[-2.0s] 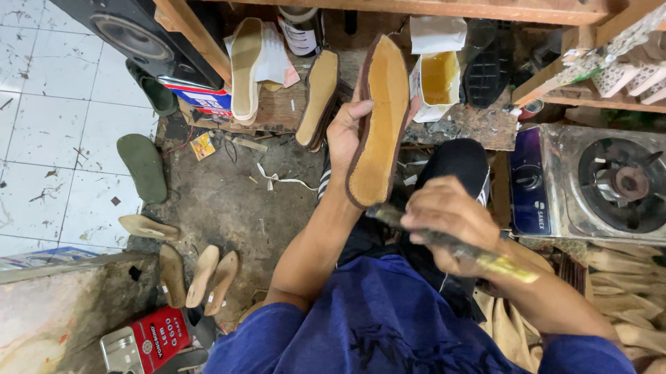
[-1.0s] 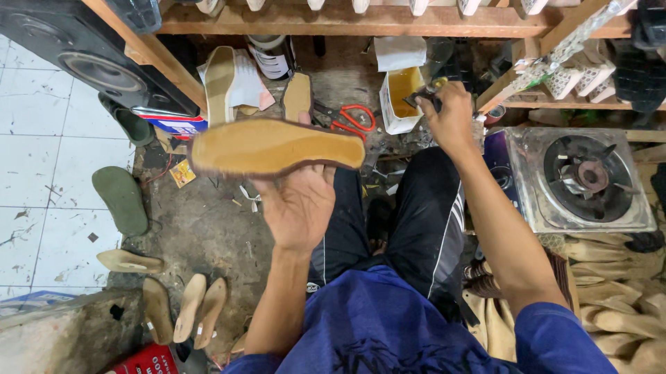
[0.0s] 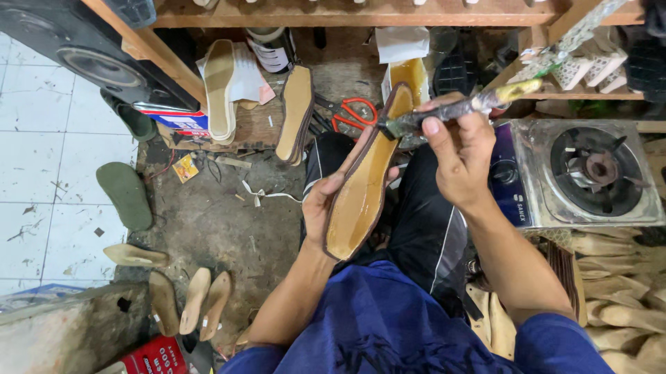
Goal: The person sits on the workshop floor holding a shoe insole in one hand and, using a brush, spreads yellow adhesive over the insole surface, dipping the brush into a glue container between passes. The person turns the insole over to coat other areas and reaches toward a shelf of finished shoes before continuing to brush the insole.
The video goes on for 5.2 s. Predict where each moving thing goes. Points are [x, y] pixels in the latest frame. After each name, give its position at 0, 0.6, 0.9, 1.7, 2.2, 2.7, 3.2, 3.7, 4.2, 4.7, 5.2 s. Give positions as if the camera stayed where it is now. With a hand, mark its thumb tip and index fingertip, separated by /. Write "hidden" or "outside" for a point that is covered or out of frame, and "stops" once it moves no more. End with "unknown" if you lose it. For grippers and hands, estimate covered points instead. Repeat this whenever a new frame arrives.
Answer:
glue brush with yellow handle: [458, 109] [390, 247] [432, 179] [414, 179] [443, 122] [480, 156] [565, 149] [448, 160] stops
tan insole with brown edge: [368, 173] [356, 152] [351, 138] [364, 140] [375, 162] [378, 165] [447, 165] [322, 15] outside hidden hidden
tan insole with brown edge: [295, 112] [295, 112] [295, 112] [295, 112] [295, 112] [295, 112] [295, 112] [295, 112] [295, 112] [298, 99] [299, 95]
left hand: [331, 169]/[374, 130] [338, 143]/[357, 104] [324, 137]/[344, 94] [337, 147]/[358, 101] [344, 164]/[378, 123] [352, 148]/[391, 136] [389, 208]/[402, 184] [290, 124]/[283, 62] outside outside [307, 119]/[287, 101]
right hand: [428, 117]/[425, 109] [367, 240]/[362, 227] [401, 183]/[404, 173] [385, 180]/[385, 173] [426, 117]/[428, 107] [489, 161]/[467, 140] [575, 161]/[564, 135] [450, 166]/[443, 156] [449, 164]/[441, 154] [450, 163]/[444, 155] [447, 169]/[443, 158]

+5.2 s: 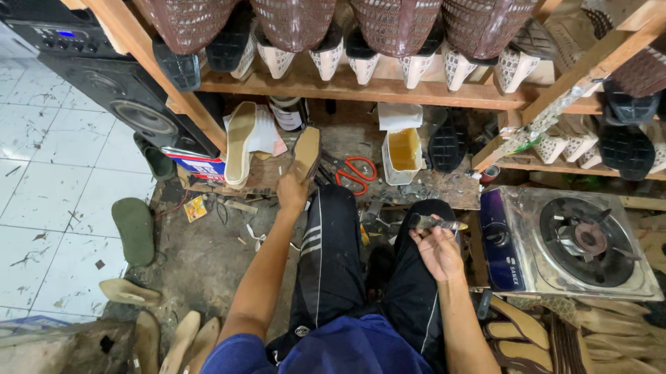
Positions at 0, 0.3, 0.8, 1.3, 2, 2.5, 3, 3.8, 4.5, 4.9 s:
glue brush with yellow handle: [437, 223] [437, 221] [421, 157] [427, 160] [427, 192] [389, 263] [358, 310] [397, 282] [410, 157] [428, 160]
tan insole with brown edge: [305, 154] [300, 151] [313, 247] [317, 248] [353, 239] [340, 208] [339, 203] [331, 188] [299, 234] [321, 234]
left hand: [311, 175]/[295, 158] [307, 172]/[295, 162] [311, 251]/[310, 202] [301, 228]/[312, 197] [340, 220]/[363, 187] [332, 203]/[332, 159] [330, 189]/[328, 155] [321, 179]/[325, 148] [261, 218]/[302, 191] [292, 226]/[321, 198]
right hand: [438, 230]/[434, 219] [437, 226]/[432, 216] [416, 163]/[418, 155] [421, 171]/[427, 163] [401, 199]/[398, 191] [362, 265]/[360, 253] [346, 295]/[340, 277] [368, 270]/[365, 264] [407, 166]/[416, 160] [418, 170]/[424, 167]

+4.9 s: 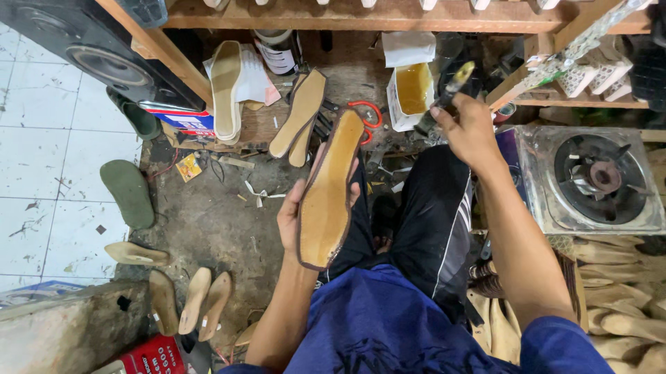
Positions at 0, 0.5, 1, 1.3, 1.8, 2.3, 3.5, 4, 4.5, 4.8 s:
glue brush with yellow handle: [445, 97] [439, 126] [386, 250] [425, 197] [412, 274] [393, 238] [500, 151] [452, 171] [446, 169] [443, 169]
tan insole with brown edge: [331, 188] [365, 177] [352, 158] [342, 148] [315, 137] [355, 151] [435, 173] [556, 21] hidden hidden
left hand: [298, 181]/[328, 147] [329, 165]/[367, 134] [330, 153]/[349, 115] [316, 144]/[349, 120] [293, 152]/[289, 109] [328, 161]/[355, 114] [384, 205]/[398, 194] [440, 91]/[475, 62] outside [426, 51]/[430, 18]
right hand: [434, 109]/[439, 106] [411, 138]/[406, 128] [364, 241]/[357, 231] [388, 199]/[387, 188] [371, 239]/[374, 233] [373, 221]/[372, 214] [512, 155]/[487, 133] [454, 177]/[447, 166] stops

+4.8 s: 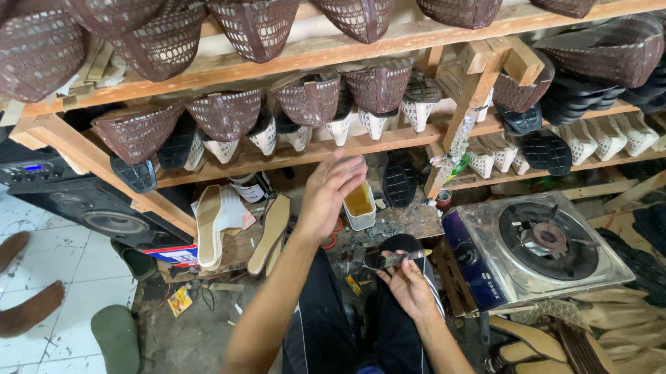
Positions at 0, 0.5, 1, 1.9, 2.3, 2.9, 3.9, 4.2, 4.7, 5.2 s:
glue brush with yellow handle: [398, 259] [403, 258] [404, 254] [373, 200] [387, 207] [345, 272] [331, 367] [336, 319] [388, 242] [370, 197]
tan insole with brown edge: [270, 233] [273, 223] [262, 218] [272, 314] [303, 294] [306, 274] [290, 253] [286, 252] [281, 256] [266, 297]
left hand: [342, 175]/[342, 153] [267, 239]/[259, 226] [279, 233]/[262, 230] [251, 300]/[268, 276] [290, 283]/[302, 246] [280, 260]/[305, 229] [282, 243]/[288, 218] [275, 244]/[280, 218] [265, 255]/[276, 228] [233, 296]/[268, 266]
right hand: [407, 261]/[400, 254] [407, 262]/[398, 253] [405, 258]/[397, 250] [373, 206]/[384, 204] [370, 221]/[368, 213] [326, 285]/[323, 277] [320, 347]/[306, 334] [319, 309]/[311, 299] [357, 251]/[356, 244] [368, 208]/[375, 204]

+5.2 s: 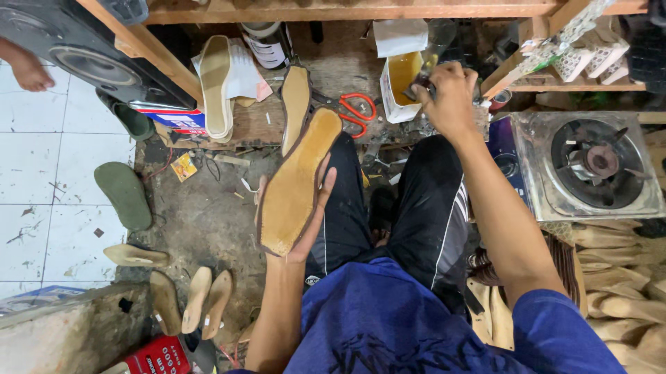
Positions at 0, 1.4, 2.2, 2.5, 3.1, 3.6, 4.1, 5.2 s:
glue brush with yellow handle: [423, 79] [404, 229] [409, 178] [398, 173] [445, 154] [525, 136] [442, 161] [438, 158]
tan insole with brown edge: [298, 183] [336, 144] [343, 132] [351, 147] [348, 154] [423, 155] outside hidden
left hand: [258, 176]/[298, 147] [304, 150]/[332, 108] [311, 150]/[330, 101] [316, 160]/[344, 111] [322, 146]/[357, 130] [371, 198]/[384, 173] [479, 26]/[494, 6] [393, 103]/[399, 81]
right hand: [416, 94]/[427, 89] [370, 228]/[367, 218] [375, 178]/[374, 167] [371, 186]/[368, 177] [453, 162]/[433, 149] [531, 142]/[507, 117] [439, 167]/[432, 157] [444, 162]/[438, 154]

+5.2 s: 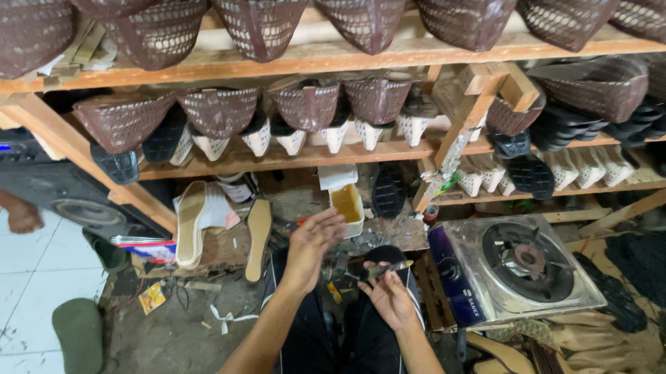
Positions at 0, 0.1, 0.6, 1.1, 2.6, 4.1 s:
glue brush with yellow handle: [383, 270] [383, 269] [396, 256] [389, 250] [343, 237] [371, 269]
tan insole with brown edge: [257, 239] [257, 239] [255, 230] [245, 261] [294, 298] [265, 257]
left hand: [329, 228]/[333, 211] [292, 246]/[294, 231] [255, 248]/[249, 239] [243, 254]/[226, 232] [279, 278]/[300, 243] [245, 249]/[266, 228]
right hand: [389, 274]/[382, 266] [388, 275]/[382, 266] [397, 260]/[391, 252] [383, 252]/[378, 246] [326, 250]/[323, 245] [334, 275]/[333, 268]

